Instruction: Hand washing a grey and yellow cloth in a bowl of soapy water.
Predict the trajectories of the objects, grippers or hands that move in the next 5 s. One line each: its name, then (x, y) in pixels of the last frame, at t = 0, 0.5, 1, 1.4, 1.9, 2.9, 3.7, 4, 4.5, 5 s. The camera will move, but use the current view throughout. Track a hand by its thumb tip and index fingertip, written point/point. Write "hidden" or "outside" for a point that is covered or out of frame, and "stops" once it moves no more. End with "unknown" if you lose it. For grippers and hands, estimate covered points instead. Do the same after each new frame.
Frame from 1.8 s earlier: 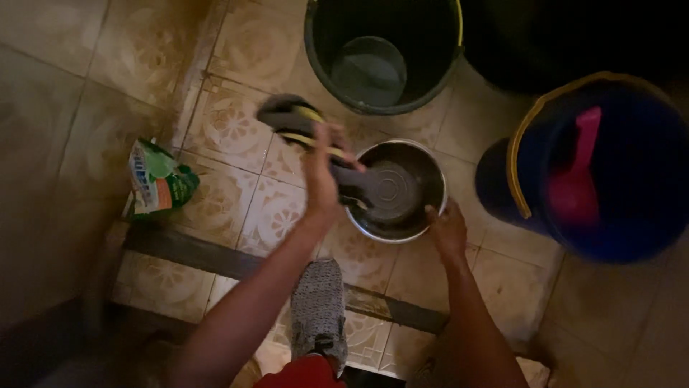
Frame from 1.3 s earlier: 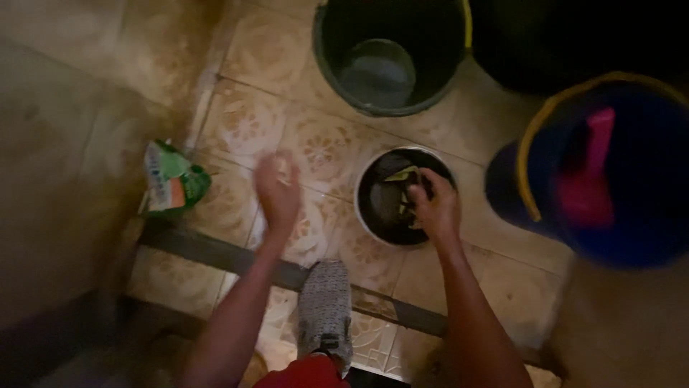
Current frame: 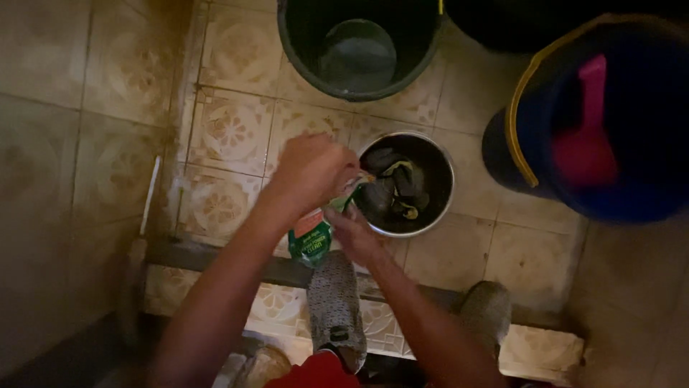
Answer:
green dish soap pouch: (321, 221) (351, 196) (342, 196) (347, 197) (356, 195) (354, 205) (354, 198) (335, 184) (151, 184) (131, 186)
left hand: (354, 173)/(348, 166) (376, 181)/(355, 118) (347, 172)/(336, 144) (355, 185)/(345, 149) (357, 195)/(351, 157) (362, 192)/(355, 187) (323, 204)/(343, 184) (317, 190)/(326, 179) (144, 195)/(145, 189) (153, 192)/(145, 198)
right hand: (330, 209)/(327, 193) (344, 208)/(331, 197) (332, 221)/(321, 206) (329, 223)/(322, 216) (343, 208)/(334, 203) (357, 201)/(335, 196) (345, 202)/(342, 195) (348, 201)/(370, 187) (317, 212)/(325, 194) (304, 189)/(301, 177)

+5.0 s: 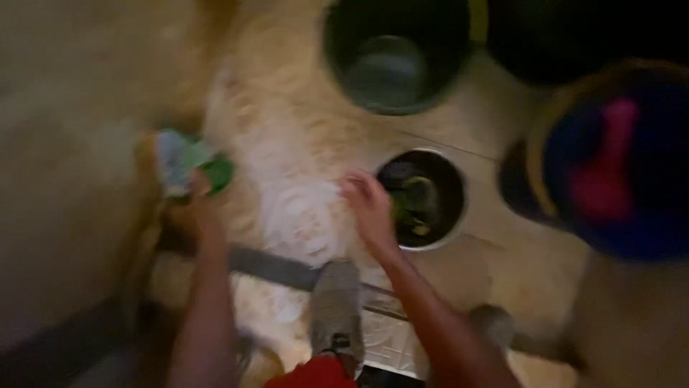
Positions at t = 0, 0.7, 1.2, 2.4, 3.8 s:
green dish soap pouch: (187, 164) (339, 242) stops
pink plastic water dipper: (603, 178) (603, 178) (603, 170) outside (536, 144)
left hand: (200, 173)/(190, 179) (503, 201)/(507, 161) (522, 176)/(524, 146) (488, 164)/(482, 168) (451, 185)/(450, 187)
right hand: (347, 187)/(344, 176) (662, 168)/(649, 146) (677, 212)/(668, 203) outside (614, 239)/(646, 193)

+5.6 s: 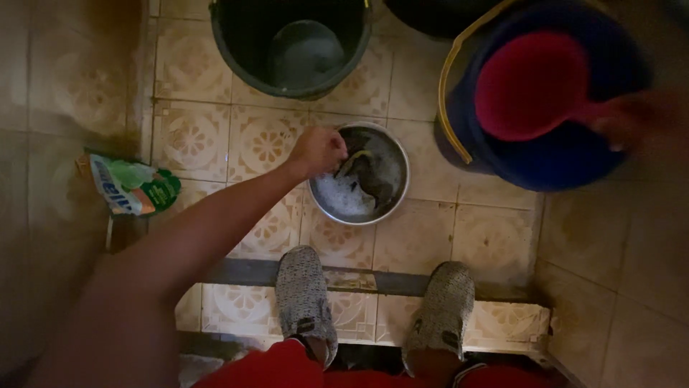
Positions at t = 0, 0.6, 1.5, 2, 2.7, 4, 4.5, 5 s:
grey and yellow cloth: (364, 175) (370, 181) (382, 186) (376, 181) stops
pink plastic water dipper: (535, 87) (511, 113) (527, 108) (615, 45) (418, 32) (439, 46) (616, 74) (511, 110)
left hand: (344, 154)/(342, 154) (347, 175)/(350, 167) (379, 152)/(383, 149) (481, 100)/(483, 99) (394, 84)/(394, 80) (376, 127)/(381, 125) (321, 177)/(320, 164) (312, 181)/(315, 175)
right hand: (642, 118)/(647, 113) (400, 196)/(398, 193) (504, 138)/(536, 139) (625, 118)/(628, 114) (380, 130)/(370, 120) (458, 82)/(455, 76) (591, 93)/(582, 89) (409, 173)/(414, 159)

